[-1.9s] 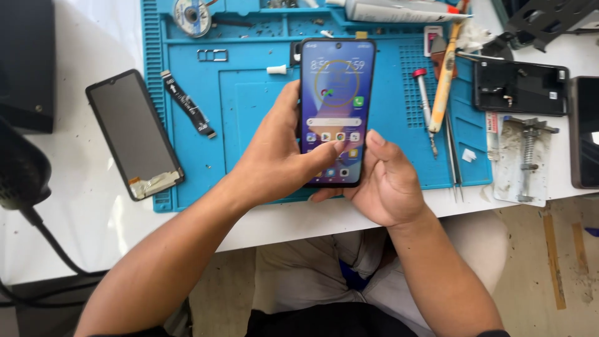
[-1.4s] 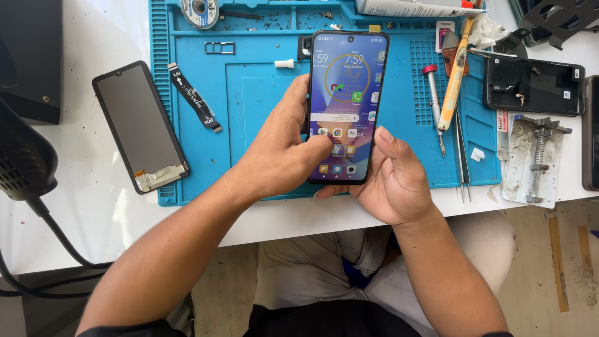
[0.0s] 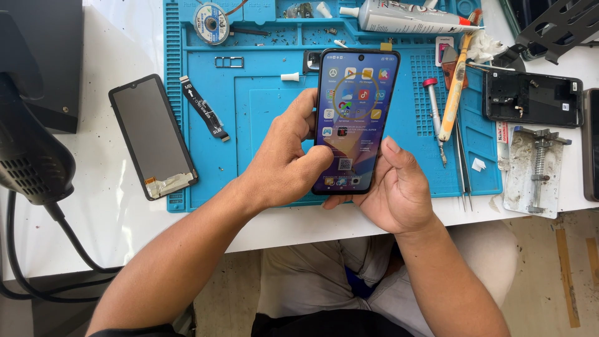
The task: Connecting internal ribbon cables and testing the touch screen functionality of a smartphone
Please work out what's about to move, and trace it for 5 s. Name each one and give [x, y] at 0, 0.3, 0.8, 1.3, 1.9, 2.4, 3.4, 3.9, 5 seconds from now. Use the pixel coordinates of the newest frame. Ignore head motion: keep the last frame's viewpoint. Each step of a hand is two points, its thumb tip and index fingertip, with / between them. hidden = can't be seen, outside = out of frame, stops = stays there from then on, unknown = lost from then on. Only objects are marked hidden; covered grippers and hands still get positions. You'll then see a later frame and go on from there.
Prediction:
left hand: [321, 149]/[348, 106] [322, 148]/[348, 102] [322, 149]/[346, 107] [322, 152]/[348, 103] [322, 152]/[349, 101] [326, 151]/[350, 104] [329, 151]/[345, 114] [357, 152]/[346, 105] [326, 146]/[349, 104]

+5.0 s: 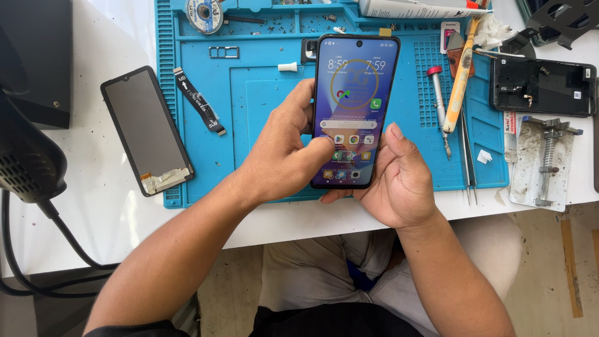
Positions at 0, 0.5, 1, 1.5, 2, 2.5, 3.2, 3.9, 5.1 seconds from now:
left hand: [324, 139]/[348, 94] [317, 139]/[346, 96] [318, 133]/[346, 96] [356, 152]/[341, 91] [321, 143]/[345, 101] [355, 151]/[343, 93] [349, 143]/[345, 93] [348, 146]/[347, 95] [355, 154]/[341, 87]
right hand: [392, 129]/[340, 113] [390, 128]/[343, 112] [390, 129]/[343, 112] [390, 130]/[344, 113] [392, 130]/[341, 113] [393, 129]/[342, 112] [393, 130]/[339, 118] [393, 129]/[340, 113] [392, 129]/[351, 104]

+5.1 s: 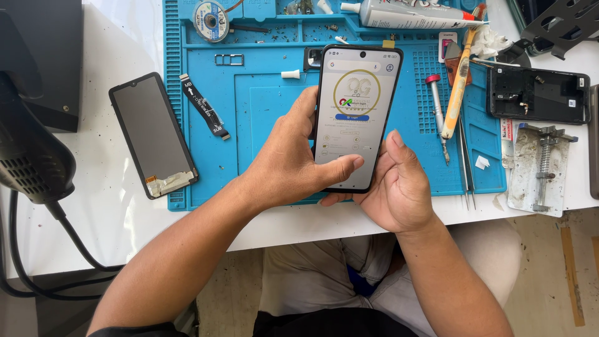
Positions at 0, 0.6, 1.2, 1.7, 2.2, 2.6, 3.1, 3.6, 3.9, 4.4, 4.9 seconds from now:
left hand: [356, 158]/[342, 94] [342, 151]/[344, 101] [315, 147]/[343, 106] [348, 149]/[347, 103] [347, 148]/[347, 103] [346, 147]/[348, 102] [343, 145]/[349, 102] [347, 150]/[346, 104] [347, 146]/[347, 105] [329, 142]/[345, 110] [323, 146]/[342, 116]
right hand: [392, 134]/[352, 111] [392, 135]/[345, 115] [394, 136]/[346, 113] [393, 135]/[342, 118] stops

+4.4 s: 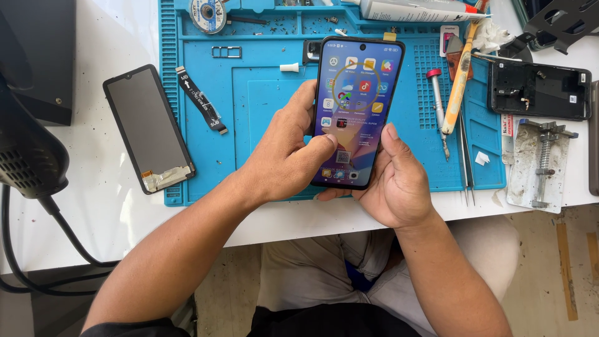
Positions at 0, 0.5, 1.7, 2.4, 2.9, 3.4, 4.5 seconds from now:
left hand: [328, 136]/[345, 103] [323, 140]/[341, 109] [329, 142]/[345, 104] [322, 139]/[347, 98] [356, 146]/[345, 95] [319, 136]/[343, 100] [362, 141]/[349, 90]

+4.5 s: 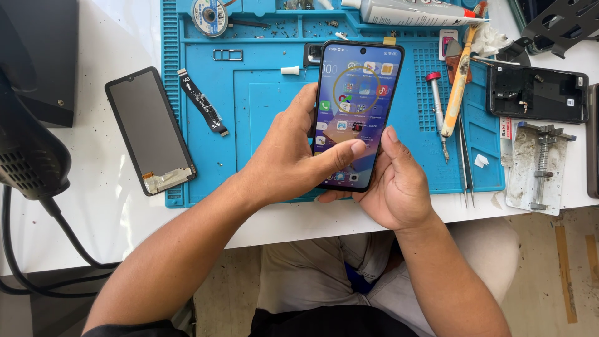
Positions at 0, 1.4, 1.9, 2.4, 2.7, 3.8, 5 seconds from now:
black smartphone with lit screen: [357, 117] [356, 117] [356, 117] [356, 116] [357, 116] [342, 115] [355, 142]
left hand: [362, 144]/[349, 93] [331, 138]/[343, 113] [324, 137]/[348, 99] [352, 144]/[344, 106] [350, 142]/[345, 104] [375, 166]/[324, 69] [364, 190]/[374, 107]
right hand: [388, 131]/[348, 113] [388, 133]/[342, 118] [389, 132]/[346, 114] [389, 132]/[344, 118] [389, 131]/[343, 117] [387, 132]/[330, 122] [380, 163]/[373, 147]

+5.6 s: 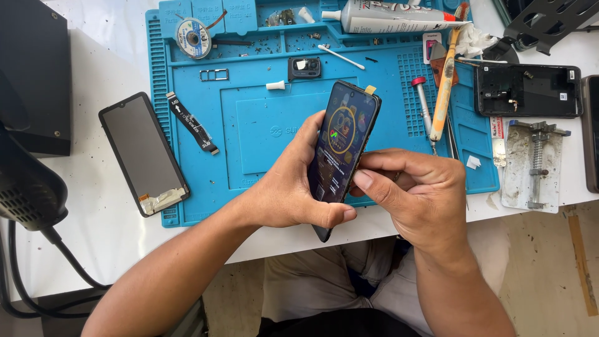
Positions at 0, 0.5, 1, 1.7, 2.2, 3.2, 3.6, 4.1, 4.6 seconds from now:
black smartphone with lit screen: [341, 157] [339, 158] [340, 157] [339, 155] [335, 136] [328, 130] stops
left hand: [353, 211]/[350, 116] [352, 211]/[348, 117] [352, 211]/[345, 115] [354, 208]/[334, 107] [329, 155]/[315, 97] [318, 167]/[306, 97] [317, 165]/[309, 98] stops
right hand: [360, 176]/[360, 164] [360, 177]/[361, 163] [362, 176]/[360, 164] [364, 170]/[360, 156] [373, 146]/[357, 126] [333, 181]/[348, 113] [352, 156]/[354, 114] [334, 190]/[351, 115] [342, 185]/[352, 115]

